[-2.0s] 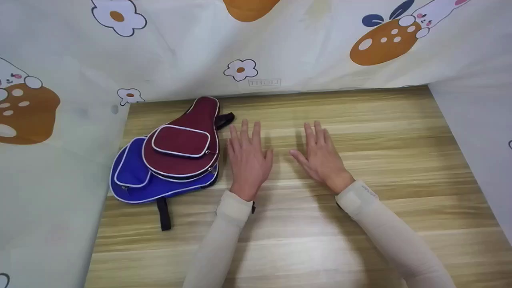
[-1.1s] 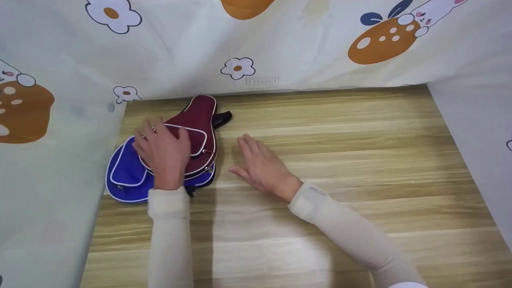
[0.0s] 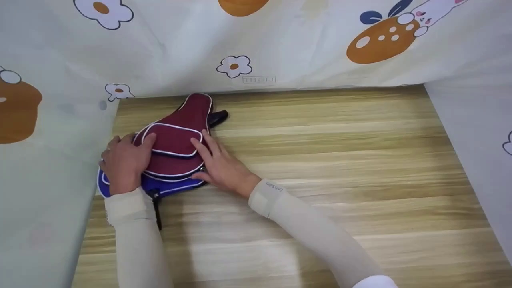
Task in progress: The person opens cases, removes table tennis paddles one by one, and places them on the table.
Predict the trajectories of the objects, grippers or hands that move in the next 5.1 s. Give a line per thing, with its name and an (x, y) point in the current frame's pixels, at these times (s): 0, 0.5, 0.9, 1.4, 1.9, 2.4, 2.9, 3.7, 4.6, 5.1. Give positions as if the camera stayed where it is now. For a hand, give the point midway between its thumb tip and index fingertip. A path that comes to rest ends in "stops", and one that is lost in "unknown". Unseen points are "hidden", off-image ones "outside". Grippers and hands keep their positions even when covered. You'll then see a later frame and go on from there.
maroon paddle case: (176, 140) (176, 140) (187, 137) (217, 139) (280, 156) (294, 164) (294, 164) (292, 163) (291, 165) (295, 178)
left hand: (139, 134) (143, 139) (157, 135) (188, 134) (246, 153) (261, 161) (266, 166) (314, 207) (276, 187) (283, 175)
right hand: (189, 159) (192, 161) (202, 160) (232, 164) (296, 187) (308, 195) (310, 186) (291, 125) (321, 159) (312, 193)

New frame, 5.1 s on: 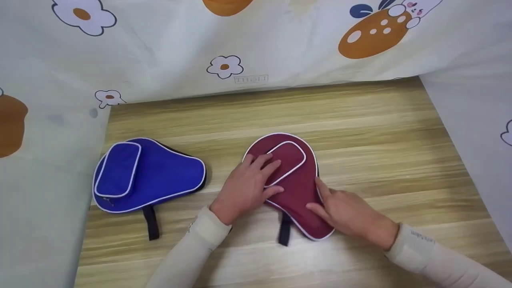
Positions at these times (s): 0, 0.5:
right hand: (308, 193) (296, 220)

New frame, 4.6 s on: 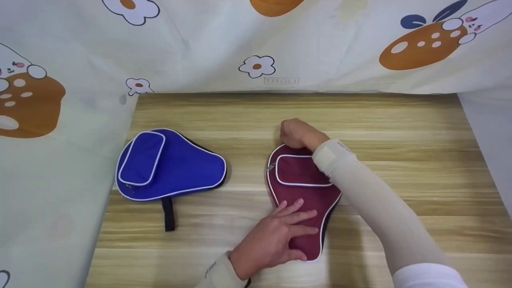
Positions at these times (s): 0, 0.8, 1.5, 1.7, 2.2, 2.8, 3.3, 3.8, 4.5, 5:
right hand: (283, 142) (306, 140) (329, 152) (331, 154) (345, 171) (343, 205) (328, 237) (319, 267) (299, 274) (307, 268)

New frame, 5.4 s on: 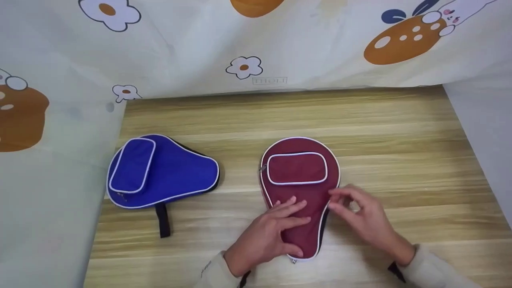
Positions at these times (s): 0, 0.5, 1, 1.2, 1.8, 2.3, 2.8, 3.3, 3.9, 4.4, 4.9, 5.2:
maroon paddle case: (300, 190) (301, 190) (300, 190) (301, 190) (301, 189) (300, 189) (299, 187) (298, 188) (293, 186) (272, 185) (261, 187) (259, 188)
left hand: (304, 240) (303, 240) (303, 240) (303, 240) (303, 240) (312, 237) (333, 233) (325, 228) (316, 215) (272, 188) (228, 193) (221, 196)
right hand: (327, 203) (335, 160) (329, 151) (328, 152) (328, 154) (328, 154) (328, 151) (326, 153) (321, 164) (319, 167) stops

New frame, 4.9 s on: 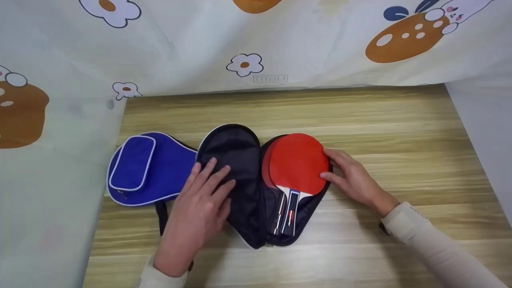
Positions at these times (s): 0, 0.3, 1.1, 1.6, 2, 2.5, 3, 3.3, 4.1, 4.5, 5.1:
red paddle with white neck and blue-striped handle: (298, 171) (298, 169) (295, 164) (296, 162) (297, 161) (306, 156) (316, 153) (318, 151) (372, 129) (412, 123) (422, 124)
right hand: (319, 166) (318, 166) (314, 166) (295, 206) (289, 207) (312, 198) (329, 180) (335, 177) (393, 159) (432, 152) (438, 149)

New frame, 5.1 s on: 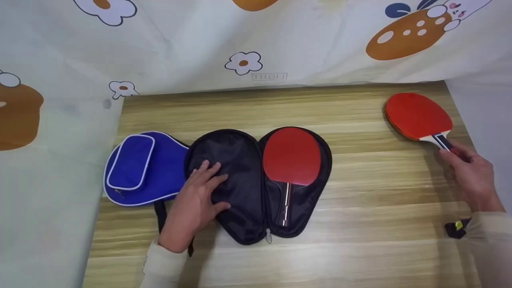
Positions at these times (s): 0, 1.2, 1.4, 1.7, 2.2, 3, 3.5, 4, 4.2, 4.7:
red paddle with dark brown handle: (291, 165) (291, 165) (291, 165) (291, 165) (291, 165) (291, 164) (292, 164) (296, 164) (301, 162) (307, 162)
right hand: (438, 147) (446, 156) (444, 151) (407, 149) (317, 182) (285, 211) (288, 211) (307, 205) (318, 200) (325, 191)

